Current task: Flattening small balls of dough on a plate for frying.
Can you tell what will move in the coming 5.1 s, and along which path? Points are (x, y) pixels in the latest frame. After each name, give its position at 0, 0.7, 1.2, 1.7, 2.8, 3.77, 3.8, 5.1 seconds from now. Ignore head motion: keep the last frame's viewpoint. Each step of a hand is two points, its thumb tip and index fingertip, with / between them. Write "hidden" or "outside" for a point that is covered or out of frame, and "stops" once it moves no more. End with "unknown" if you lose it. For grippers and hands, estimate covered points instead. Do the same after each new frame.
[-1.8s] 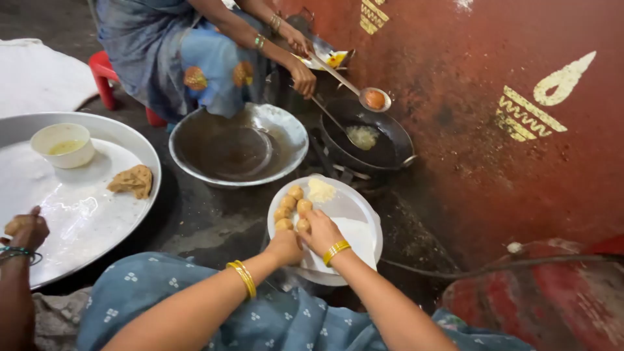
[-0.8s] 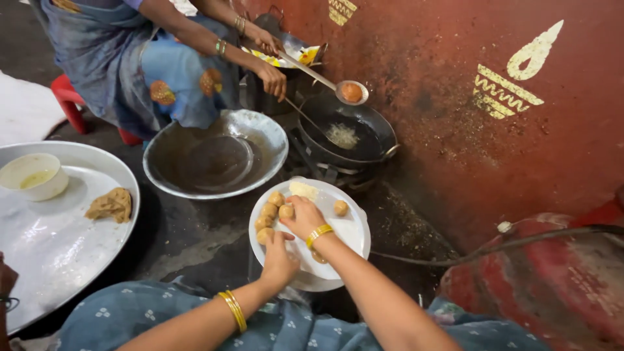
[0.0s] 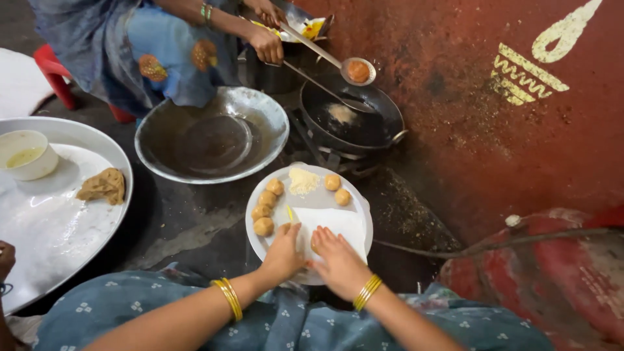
dough ball (first): (317, 246) (323, 245) (316, 230) hidden (316, 237) (324, 237) (324, 235) (329, 236)
left hand: (302, 253)/(297, 223) (300, 251)/(301, 217) (296, 255)/(295, 216) (299, 258)/(295, 214) (300, 262)/(295, 214) (298, 263)/(293, 214) stops
right hand: (312, 257)/(315, 231) (325, 247)/(320, 235) (311, 263)/(320, 231) (306, 251)/(313, 220) (307, 247)/(320, 219) (319, 265)/(330, 229) (319, 263)/(329, 227) (321, 285)/(329, 244)

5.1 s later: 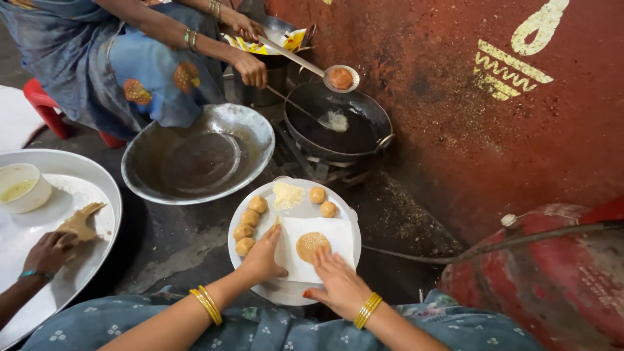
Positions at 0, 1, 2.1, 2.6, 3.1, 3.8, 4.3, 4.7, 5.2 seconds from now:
dough ball (first): (313, 247) (309, 243) (315, 241) (311, 243) (314, 243) (317, 242) (312, 254) (311, 281) (312, 263)
left hand: (286, 274)/(276, 223) (287, 276)/(278, 224) (286, 273)/(276, 220) (285, 273)/(276, 221) (285, 272)/(274, 219) (285, 270)/(274, 218) (284, 272)/(271, 219) (286, 269)/(272, 218) (287, 249)/(259, 201)
right hand: (306, 298)/(315, 255) (287, 296)/(293, 250) (288, 283)/(301, 241) (290, 296)/(304, 249) (299, 262)/(315, 223) (298, 304)/(308, 255) (317, 273)/(332, 237) (294, 288)/(299, 242) (305, 237)/(305, 229)

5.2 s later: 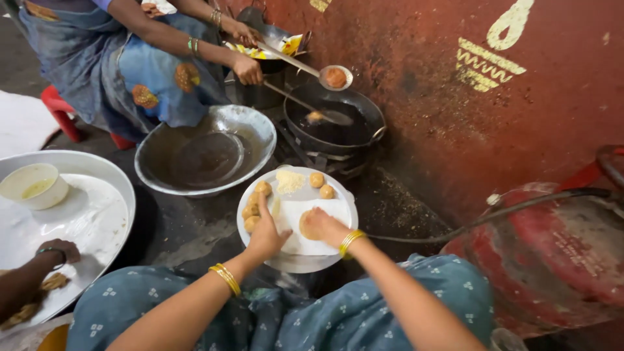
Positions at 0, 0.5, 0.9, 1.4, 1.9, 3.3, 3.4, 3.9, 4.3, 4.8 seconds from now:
dough ball (first): (311, 224) (310, 220) (322, 222) (335, 225) (356, 132) (303, 117) stops
dough ball (third): (317, 179) (317, 179) (317, 179) (317, 179) (317, 179) (311, 169) (294, 185) (299, 195) (304, 203) (310, 216)
white plastic sheet with yellow back: (312, 226) (314, 223) (304, 216) (292, 220) (297, 187) (275, 206) stops
left hand: (290, 237)/(262, 194) (290, 232)/(278, 232) (312, 214)/(315, 216) (320, 213)/(323, 216) (283, 227)/(264, 226) (291, 196)/(290, 194) (266, 181)/(277, 184) (293, 203)/(317, 204) (300, 215)/(327, 215) (306, 193)/(333, 198)
right hand: (306, 226)/(306, 220) (307, 241)/(319, 207) (319, 213)/(316, 221) (352, 225)/(344, 224) (365, 136)/(363, 136) (308, 171)/(311, 165) (303, 165)/(302, 164) (281, 202)/(275, 182) (289, 215)/(281, 193) (312, 214)/(311, 182)

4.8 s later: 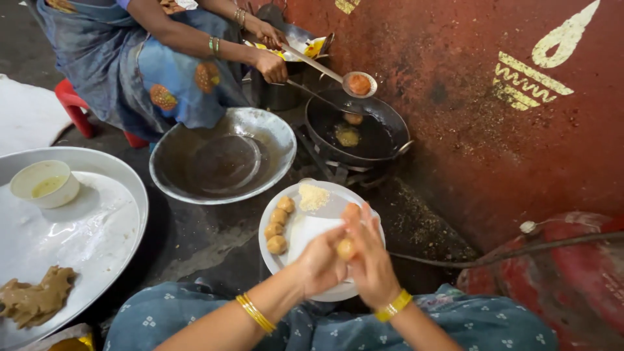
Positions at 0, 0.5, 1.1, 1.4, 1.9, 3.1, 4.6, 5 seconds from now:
dough ball (third): (345, 249) (351, 224) (308, 201) (307, 202) (345, 228) (329, 245) (336, 245) (337, 240)
white plastic sheet with yellow back: (320, 239) (320, 239) (320, 239) (320, 239) (335, 248) (331, 245) (350, 245) (346, 241)
left hand: (337, 219)/(366, 226) (310, 222)/(325, 230) (361, 233)/(372, 240) (359, 226)/(369, 240) (296, 255)/(300, 248) (304, 227)/(307, 218) (308, 217)/(307, 198) (309, 252)/(305, 236)
right hand: (351, 249)/(350, 214) (345, 228)/(346, 215) (310, 206)/(305, 192) (309, 205)/(303, 194) (357, 224)/(345, 227) (330, 245)/(327, 231) (340, 255)/(340, 227) (332, 267)/(334, 238)

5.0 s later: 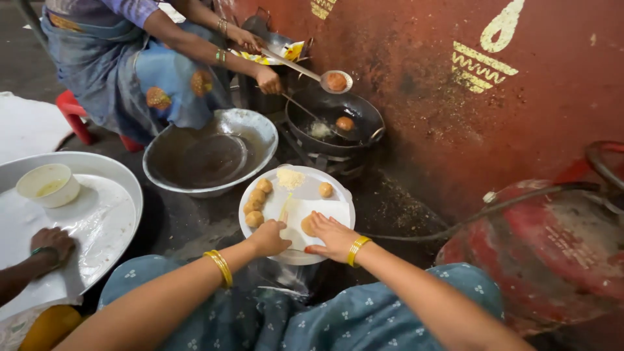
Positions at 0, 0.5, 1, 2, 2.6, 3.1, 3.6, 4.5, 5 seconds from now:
dough ball (third): (309, 225) (308, 233) (308, 233) (301, 233) (304, 228) (307, 228) (303, 227) (297, 222) (305, 223)
white plastic sheet with yellow back: (317, 224) (315, 237) (318, 237) (313, 234) (314, 234) (314, 234) (311, 233) (312, 228) (313, 228)
left hand: (287, 241)/(285, 226) (286, 232)/(284, 214) (289, 253)/(288, 233) (283, 251)/(282, 224) (284, 253)/(281, 223) (284, 254)/(281, 220) (282, 254)/(280, 224) (285, 252)/(280, 220) (286, 250)/(281, 220)
right hand: (306, 251)/(310, 225) (294, 220)/(299, 201) (277, 221)/(278, 195) (300, 273)/(301, 231) (291, 278)/(293, 235) (302, 261)/(313, 228) (290, 266)/(291, 231) (292, 246)/(296, 218) (295, 279)/(301, 238)

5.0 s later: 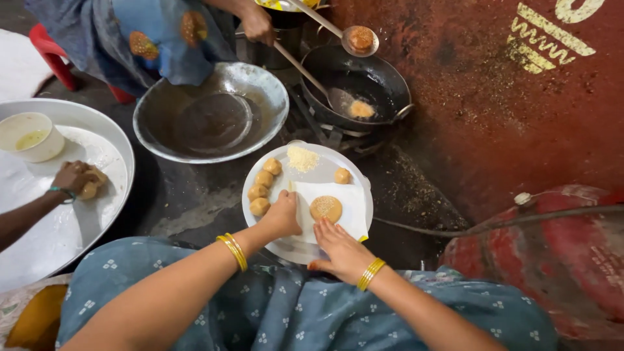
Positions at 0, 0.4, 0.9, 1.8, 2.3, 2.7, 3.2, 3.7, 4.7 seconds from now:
left hand: (299, 232)/(295, 199) (300, 234)/(295, 197) (299, 234)/(295, 193) (297, 236)/(292, 195) (297, 236)/(289, 190) (296, 236)/(289, 191) (297, 238)/(289, 191) (296, 235)/(286, 186) (296, 236)/(285, 185)
right hand: (310, 268)/(318, 223) (310, 251)/(321, 212) (299, 255)/(308, 214) (312, 233)/(325, 196) (309, 258)/(313, 214) (319, 245)/(332, 207) (307, 230)/(313, 195) (310, 263)/(311, 221) (303, 234)/(309, 199)

